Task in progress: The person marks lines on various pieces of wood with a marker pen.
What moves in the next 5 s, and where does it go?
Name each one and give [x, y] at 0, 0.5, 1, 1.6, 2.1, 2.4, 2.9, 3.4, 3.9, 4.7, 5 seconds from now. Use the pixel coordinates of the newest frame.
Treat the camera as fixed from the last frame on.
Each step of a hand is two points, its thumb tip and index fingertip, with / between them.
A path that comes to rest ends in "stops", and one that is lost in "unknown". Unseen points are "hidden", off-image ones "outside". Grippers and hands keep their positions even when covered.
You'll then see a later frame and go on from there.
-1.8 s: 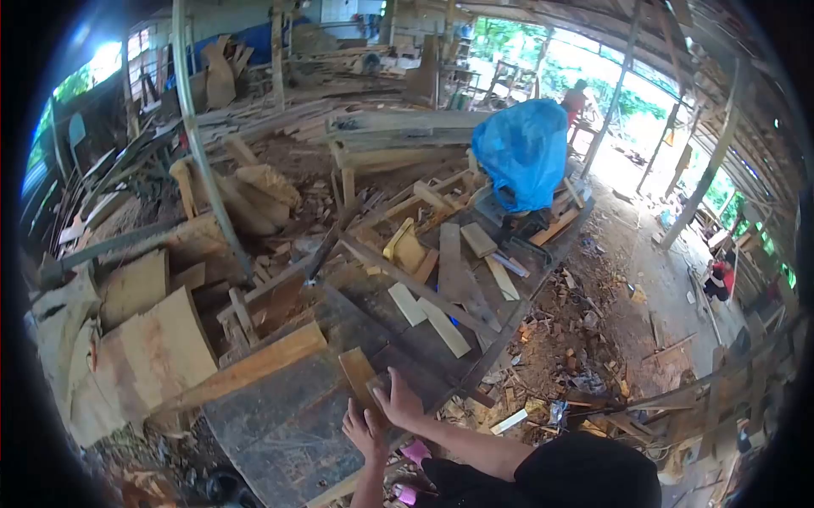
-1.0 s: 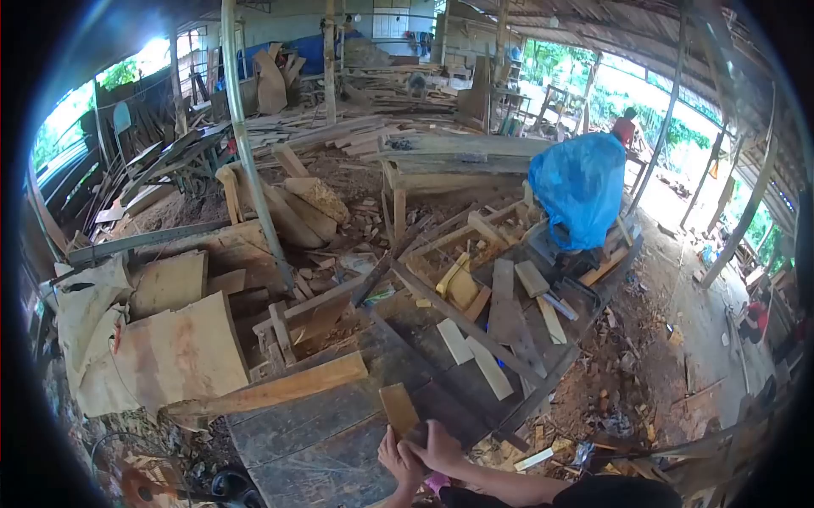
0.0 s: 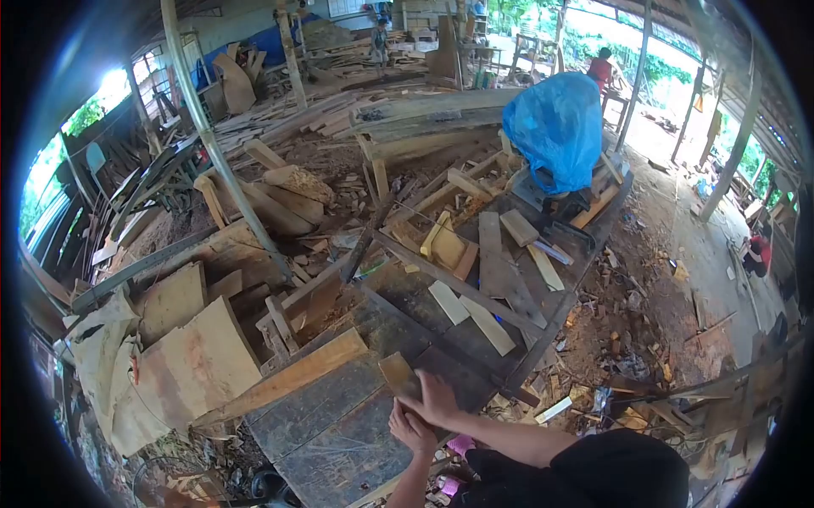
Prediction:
short wooden block: [401, 381] [416, 402] [416, 401] [405, 383] [416, 400] [409, 394] [406, 394] [404, 393] [407, 388] [398, 389] [398, 389]
dark sandpaper piece: [410, 389] [393, 369] [388, 355] [408, 375] [402, 364] [406, 363] [412, 365] [417, 369] [460, 350] [414, 383] [408, 410]
left hand: [408, 413]/[396, 400] [412, 412]/[397, 401] [411, 413]/[397, 400] [411, 413]/[397, 398] [410, 413]/[398, 398] [411, 415]/[396, 397] [408, 414]/[396, 398] [408, 415]/[396, 399] [424, 403]/[397, 396] [421, 410]/[386, 401] [438, 426]/[401, 404]
right hand: [403, 398]/[418, 373] [385, 380]/[402, 348] [376, 368]/[397, 336] [395, 385]/[414, 353] [387, 373]/[407, 341] [385, 373]/[404, 342] [388, 376]/[405, 346] [391, 379]/[403, 352] [438, 352]/[447, 340] [409, 401]/[404, 381] [400, 411]/[398, 388]

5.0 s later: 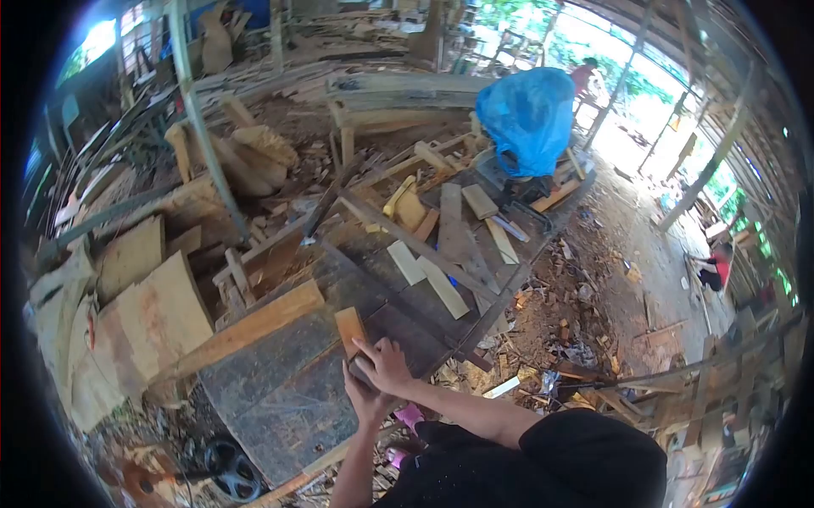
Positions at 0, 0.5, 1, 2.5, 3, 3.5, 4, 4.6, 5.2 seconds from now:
short wooden block: [355, 340] [359, 354] [361, 351] [364, 344] [318, 334] [317, 347] stops
long tapered wooden piece: [244, 331] [244, 331] [244, 331] [244, 331] [244, 331] [240, 335] [249, 336] [258, 338] [263, 353]
dark sandpaper piece: [362, 367] [343, 301] [343, 307] [500, 249] stops
left hand: [394, 380]/[357, 358] [389, 375]/[361, 371] [384, 380]/[355, 370] [364, 360]/[342, 324] [329, 346]/[318, 324] [281, 315]/[262, 295] [276, 337]/[262, 310] [287, 335]/[273, 310] [296, 339]/[285, 316]
right hand: [357, 363]/[355, 339] [332, 305]/[355, 286] [329, 305]/[350, 284] [517, 228]/[525, 224] [452, 262]/[453, 253] [362, 329]/[357, 316] [325, 298]/[324, 304] [333, 295]/[340, 298] [347, 352]/[353, 321]

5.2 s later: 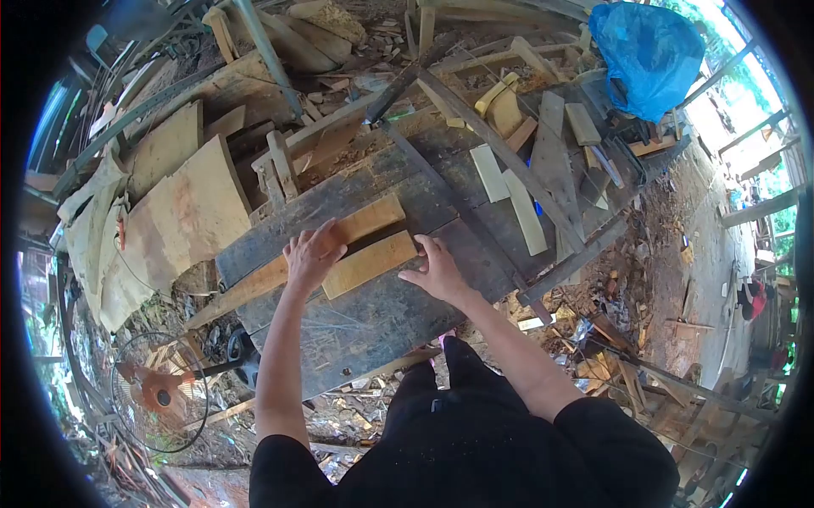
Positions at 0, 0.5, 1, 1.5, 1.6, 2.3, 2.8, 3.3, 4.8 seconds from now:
short wooden block: [370, 264] [368, 265] [362, 271] [362, 271] [357, 275] [422, 305] [446, 307] [446, 325] [306, 357]
left hand: [341, 251]/[330, 221] [333, 253]/[316, 228] [309, 288]/[287, 272] [348, 312]/[354, 321] [348, 313]/[351, 317] [317, 257]/[298, 275] [334, 250]/[306, 288] [327, 262]/[293, 267] [336, 376]/[322, 371]
right hand: [402, 276]/[415, 237] [399, 259]/[415, 229] [369, 238]/[374, 192] [368, 264]/[364, 218] [367, 282]/[359, 234] [435, 329]/[433, 293] [453, 329]/[464, 294] [459, 345]/[457, 314] [319, 346]/[284, 351]

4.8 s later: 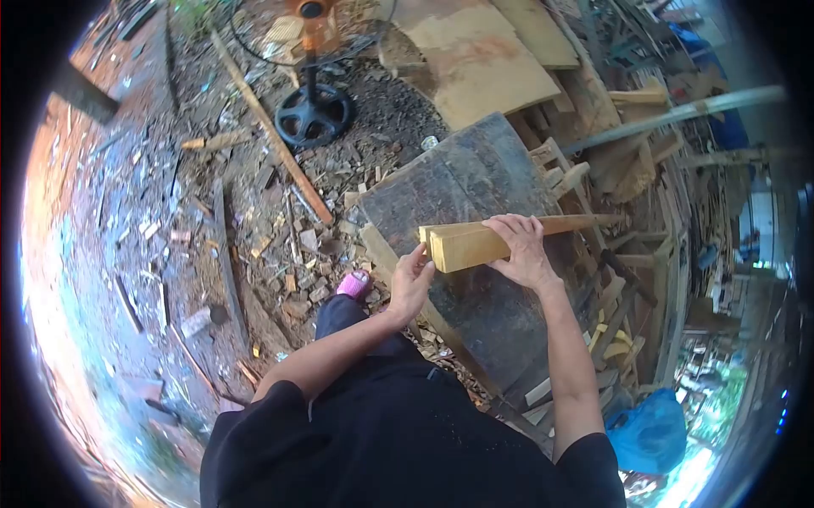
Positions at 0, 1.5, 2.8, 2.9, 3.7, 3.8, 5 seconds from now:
short wooden block: [477, 245] [474, 236] [481, 234] [480, 233] [488, 240] [490, 240] [501, 256]
blue marker pen: [556, 392] [556, 392] [556, 392] hidden hidden hidden [558, 364]
left hand: [431, 265]/[424, 245] [474, 308]/[485, 287] [498, 241]/[520, 211] [493, 241]/[516, 212] [496, 250]/[523, 220] [496, 250]/[523, 219] [553, 303]/[552, 296]
right hand: [492, 260]/[488, 224] [501, 255]/[508, 201] [518, 256]/[525, 231] [515, 254]/[521, 232] [548, 385]/[562, 391] [553, 383]/[564, 390] [553, 370]/[549, 361]

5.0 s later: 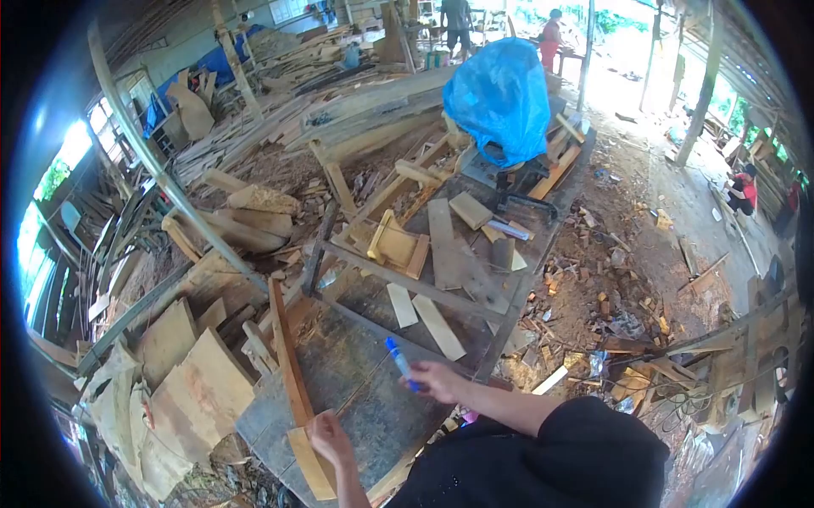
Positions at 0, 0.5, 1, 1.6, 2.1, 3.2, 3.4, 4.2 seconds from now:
blue marker pen: [402, 363] [398, 374] [393, 358] [363, 374] [379, 400] [418, 418] [404, 421] [406, 424]
left hand: [332, 415]/[328, 413] [383, 394]/[380, 392] [384, 383]/[390, 397] [367, 387]/[360, 375] [387, 401]/[376, 393] [409, 420]/[405, 417] [403, 422]/[398, 417] [388, 451]/[382, 435]
right hand: [407, 371]/[403, 370] [396, 360]/[393, 364] [388, 336]/[392, 345] [384, 379]/[386, 361] [401, 393]/[392, 380] [424, 421]/[421, 409] [419, 420]/[415, 412] [421, 413]/[423, 405]

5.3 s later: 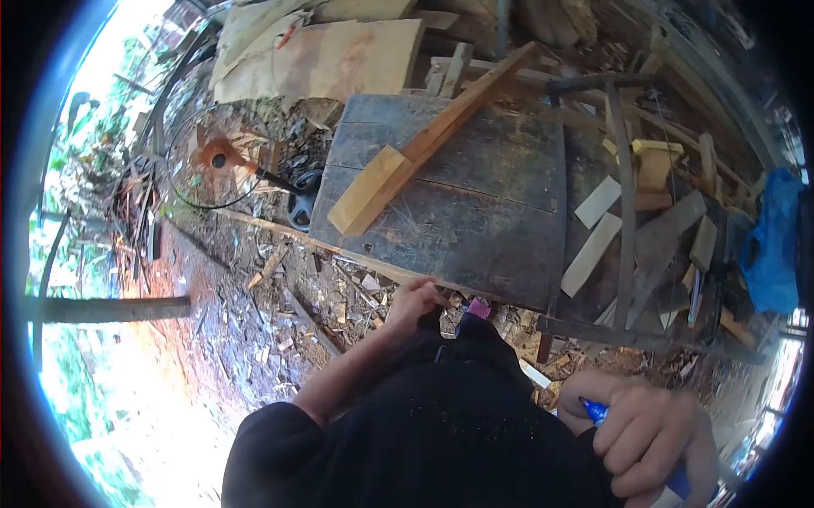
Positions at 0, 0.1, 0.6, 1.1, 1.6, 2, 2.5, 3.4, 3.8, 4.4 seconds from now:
blue marker pen: [636, 447] [633, 439] [639, 393] [408, 151] [409, 158] [409, 155] [415, 175] [416, 175] [414, 171] [435, 127]
left hand: [431, 282]/[436, 281] [389, 267]/[393, 263] [335, 223]/[345, 226] [371, 161]/[378, 160] [377, 182]/[382, 182] [347, 234]/[350, 236] [344, 226]/[349, 231] [342, 226]/[334, 227] [386, 185]/[357, 156] [386, 187]/[372, 156]

